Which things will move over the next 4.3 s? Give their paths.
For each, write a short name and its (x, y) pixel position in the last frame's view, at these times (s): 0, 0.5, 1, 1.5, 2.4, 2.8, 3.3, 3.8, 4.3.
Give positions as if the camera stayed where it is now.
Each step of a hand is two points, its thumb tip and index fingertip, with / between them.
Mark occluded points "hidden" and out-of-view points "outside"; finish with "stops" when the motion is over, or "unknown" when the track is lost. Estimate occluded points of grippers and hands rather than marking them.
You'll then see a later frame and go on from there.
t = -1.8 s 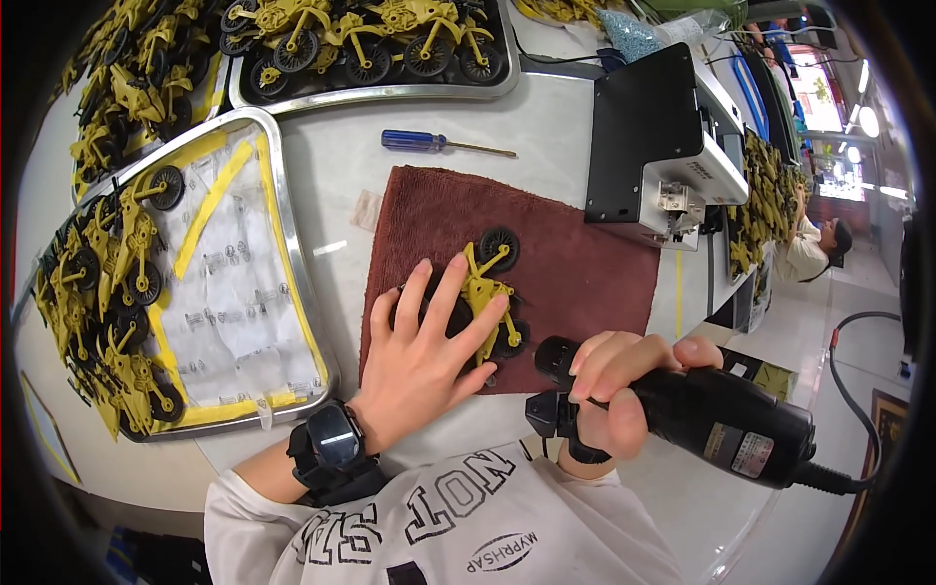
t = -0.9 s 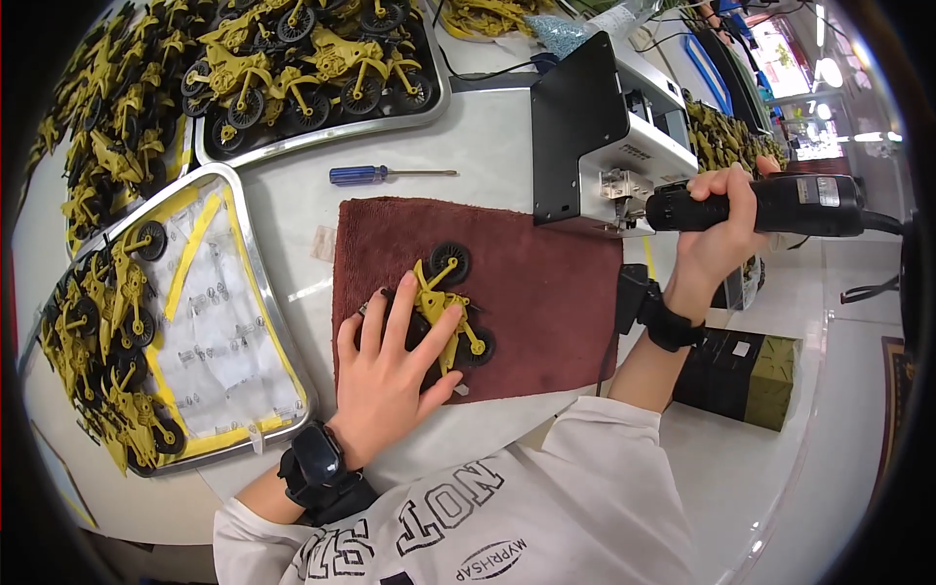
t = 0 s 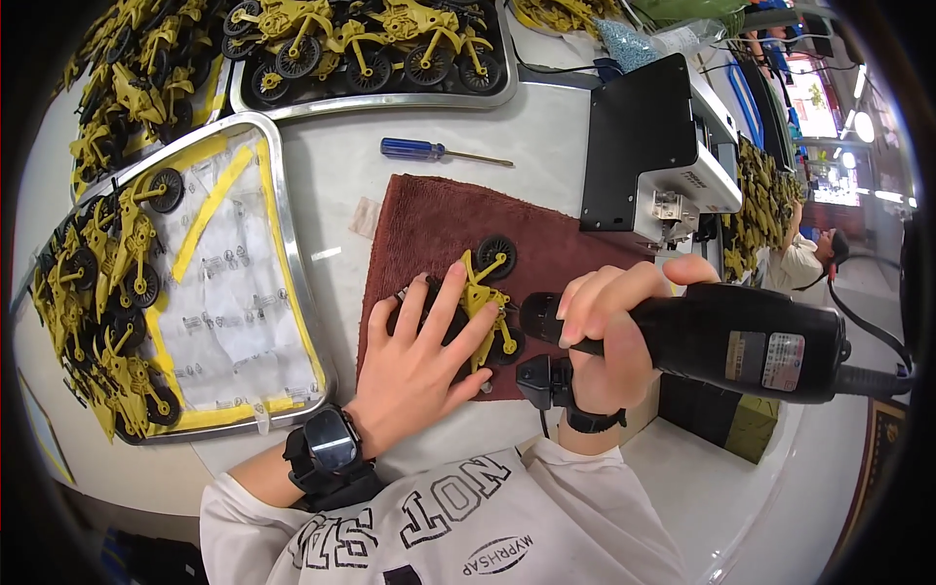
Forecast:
black electric screwdriver: (690, 333) (685, 335) (787, 261) (715, 394) (664, 392) (646, 346) (816, 364) (773, 336) (704, 243)
right hand: (601, 325)/(681, 254) (563, 331)/(642, 267) (779, 219)/(805, 211) (623, 385)/(740, 297) (540, 371)/(668, 303) (513, 329)/(608, 271) (842, 340)/(861, 296) (767, 317)/(808, 260) (646, 227)/(684, 152)

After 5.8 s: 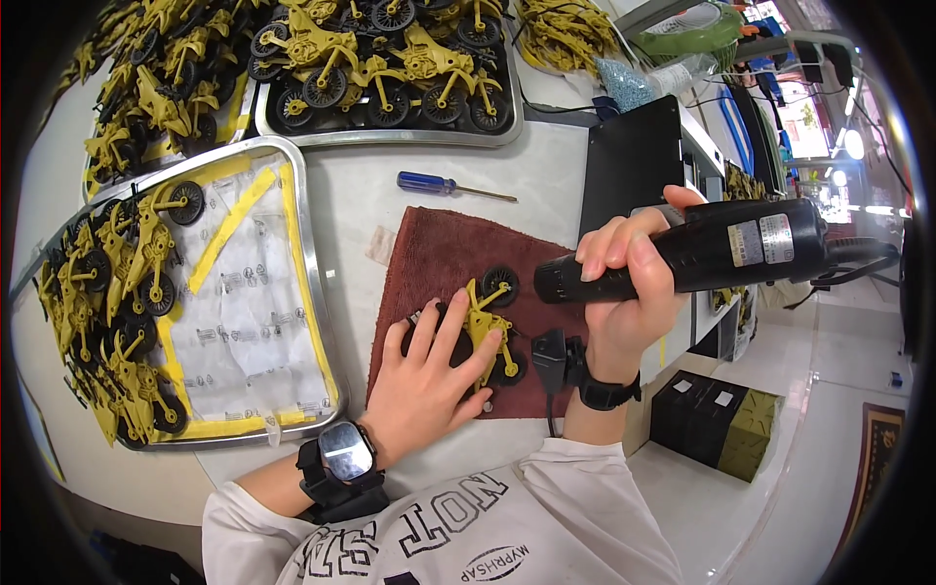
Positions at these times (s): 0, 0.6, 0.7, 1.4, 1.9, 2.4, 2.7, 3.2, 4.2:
black electric screwdriver: (684, 254) (682, 257) (684, 257) (664, 259) (717, 373) (741, 298) (750, 315) (680, 300) (680, 300)
yellow toy motorcycle: (486, 326) (485, 325) (485, 325) (484, 324) (481, 335) (472, 327) (469, 336) (170, 469) (136, 515)
right hand: (639, 239)/(667, 178) (619, 241)/(654, 170) (618, 242)/(653, 172) (586, 252)/(634, 192) (611, 359)/(694, 281) (697, 262)/(720, 223) (735, 292)/(742, 293) (632, 362)/(663, 324) (486, 403)/(462, 370)

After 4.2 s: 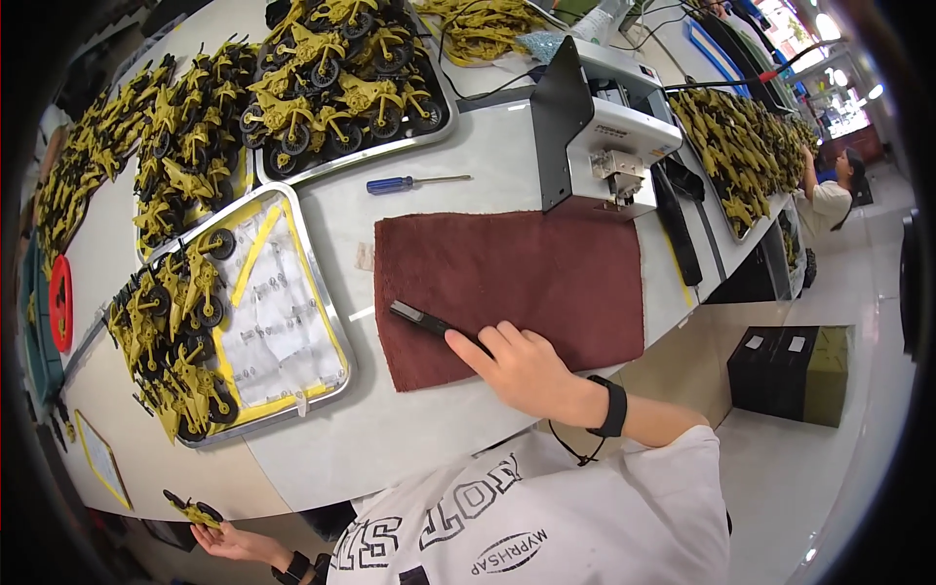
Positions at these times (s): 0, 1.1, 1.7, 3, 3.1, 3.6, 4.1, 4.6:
yellow toy motorcycle: hidden hidden (135, 323) (379, 378) (381, 377) (392, 370) (387, 377) (390, 391)
left hand: (215, 522)/(193, 523) (269, 534)/(263, 548) (140, 337)/(118, 318) (398, 396)/(378, 361) (397, 394)/(378, 360) (408, 390)/(391, 361) (402, 387)/(387, 359) (409, 404)/(389, 380)
right hand: (491, 362)/(454, 329) (391, 552)/(404, 563) (487, 518)/(485, 509) (605, 335)/(623, 304) (604, 333)/(623, 303) (576, 154)/(594, 103) (564, 127)/(607, 117) (572, 147)/(606, 119)

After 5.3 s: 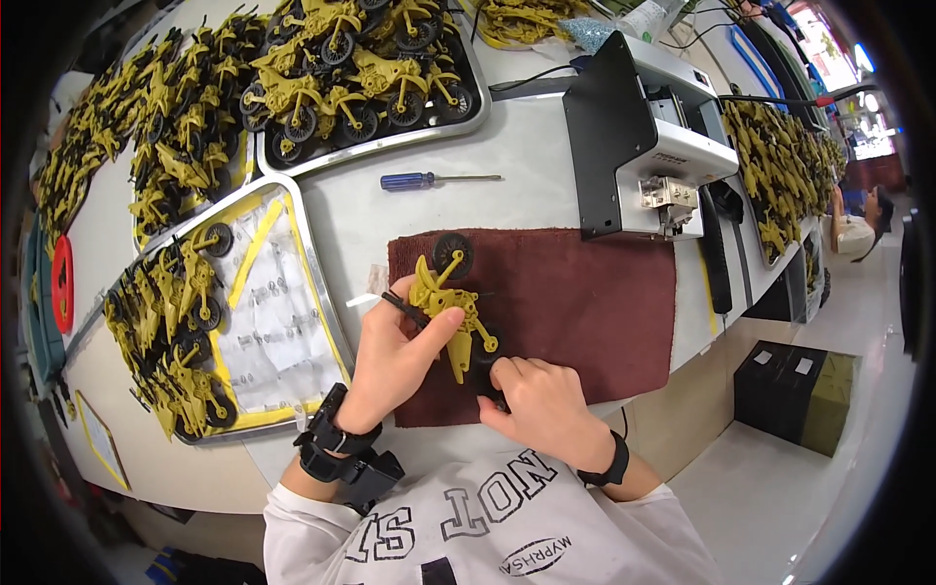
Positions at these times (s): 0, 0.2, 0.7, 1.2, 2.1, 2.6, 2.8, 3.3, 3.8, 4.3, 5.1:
black electric screwdriver: (715, 260) (715, 260) (715, 260) (715, 260) (715, 260) (715, 260) (711, 251) (822, 255) (800, 197) (663, 401) (631, 390)
yellow toy motorcycle: (450, 309) (459, 308) (457, 310) (479, 317) (474, 312) (478, 320) (478, 323) (472, 334) (471, 322) stops
left hand: (458, 313)/(448, 288) (467, 318)/(441, 265) (446, 323)/(439, 268) (481, 374)/(481, 285) (501, 403)/(493, 320) (470, 379)/(470, 302) (468, 384)/(468, 300) (471, 392)/(471, 312) (471, 383)/(458, 300) (482, 379)/(475, 307) (487, 378)/(486, 316)
right hand: (486, 397)/(508, 387) (488, 405)/(499, 391) (507, 555)/(501, 541) (546, 540)/(574, 480) outside (761, 247)/(772, 217) (706, 274)/(717, 249) (813, 256)/(817, 209) (767, 168)/(814, 154) (626, 439)/(774, 308) (535, 400)/(601, 331)

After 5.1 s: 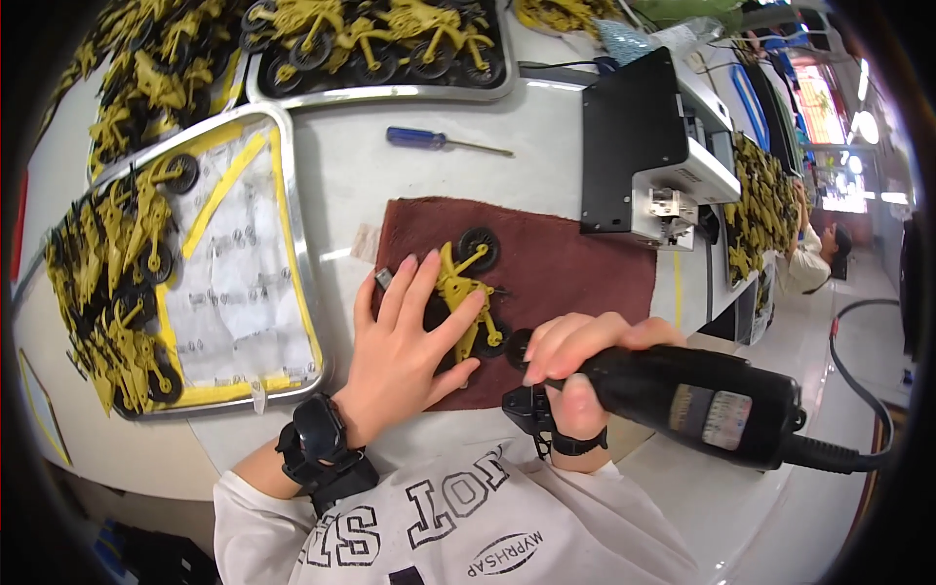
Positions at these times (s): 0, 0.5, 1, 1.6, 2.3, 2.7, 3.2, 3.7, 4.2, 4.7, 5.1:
black electric screwdriver: (661, 388) (819, 261) (804, 252) (796, 251) (818, 247) hidden hidden hidden (653, 480) (596, 487) (578, 479)
right hand: (555, 394)/(636, 329) (818, 215)/(829, 204) (783, 209)/(799, 196) (786, 203)/(809, 196) (772, 209)/(796, 196) unknown

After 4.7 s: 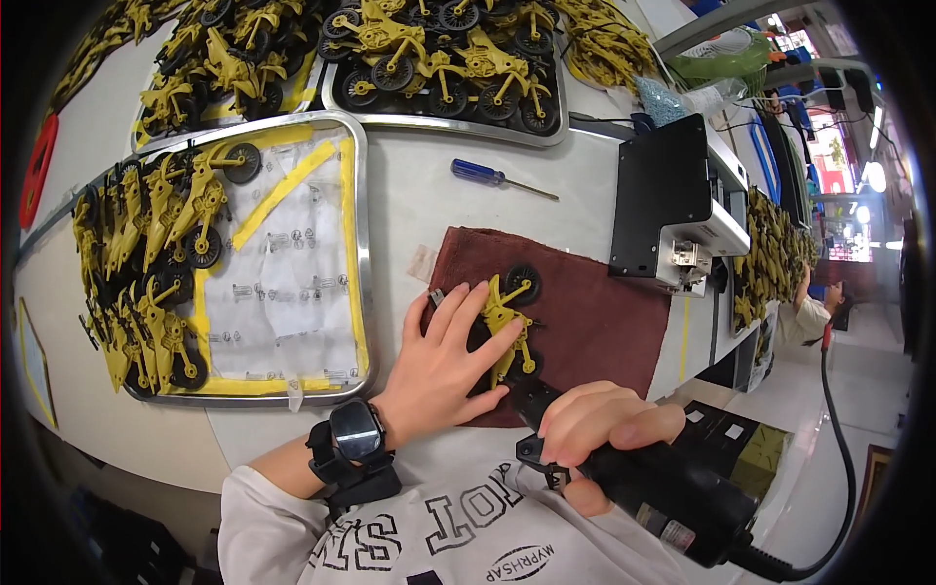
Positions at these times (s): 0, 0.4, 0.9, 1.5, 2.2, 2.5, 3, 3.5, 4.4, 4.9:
black electric screwdriver: (636, 471) (617, 470) (740, 449) (808, 314) (727, 396) (690, 352) (660, 366) (791, 282) (660, 337) (782, 405)
left hand: (499, 389)/(520, 325) (503, 380)/(517, 318) (497, 391)/(511, 332) (484, 388)/(504, 322) (484, 390)/(489, 334) (489, 388)/(497, 341) (486, 385)/(493, 342) (483, 387)/(492, 344) (492, 387)/(503, 344) (488, 392)/(497, 349)
right hand: (548, 497)/(615, 441) (518, 476)/(569, 431) (681, 481)/(753, 411) (808, 289)/(823, 270) (650, 404)/(721, 339) (605, 341)/(661, 279) (568, 365)/(619, 321) (792, 251)/(809, 243) (552, 329)/(615, 275) (794, 417)/(828, 355)

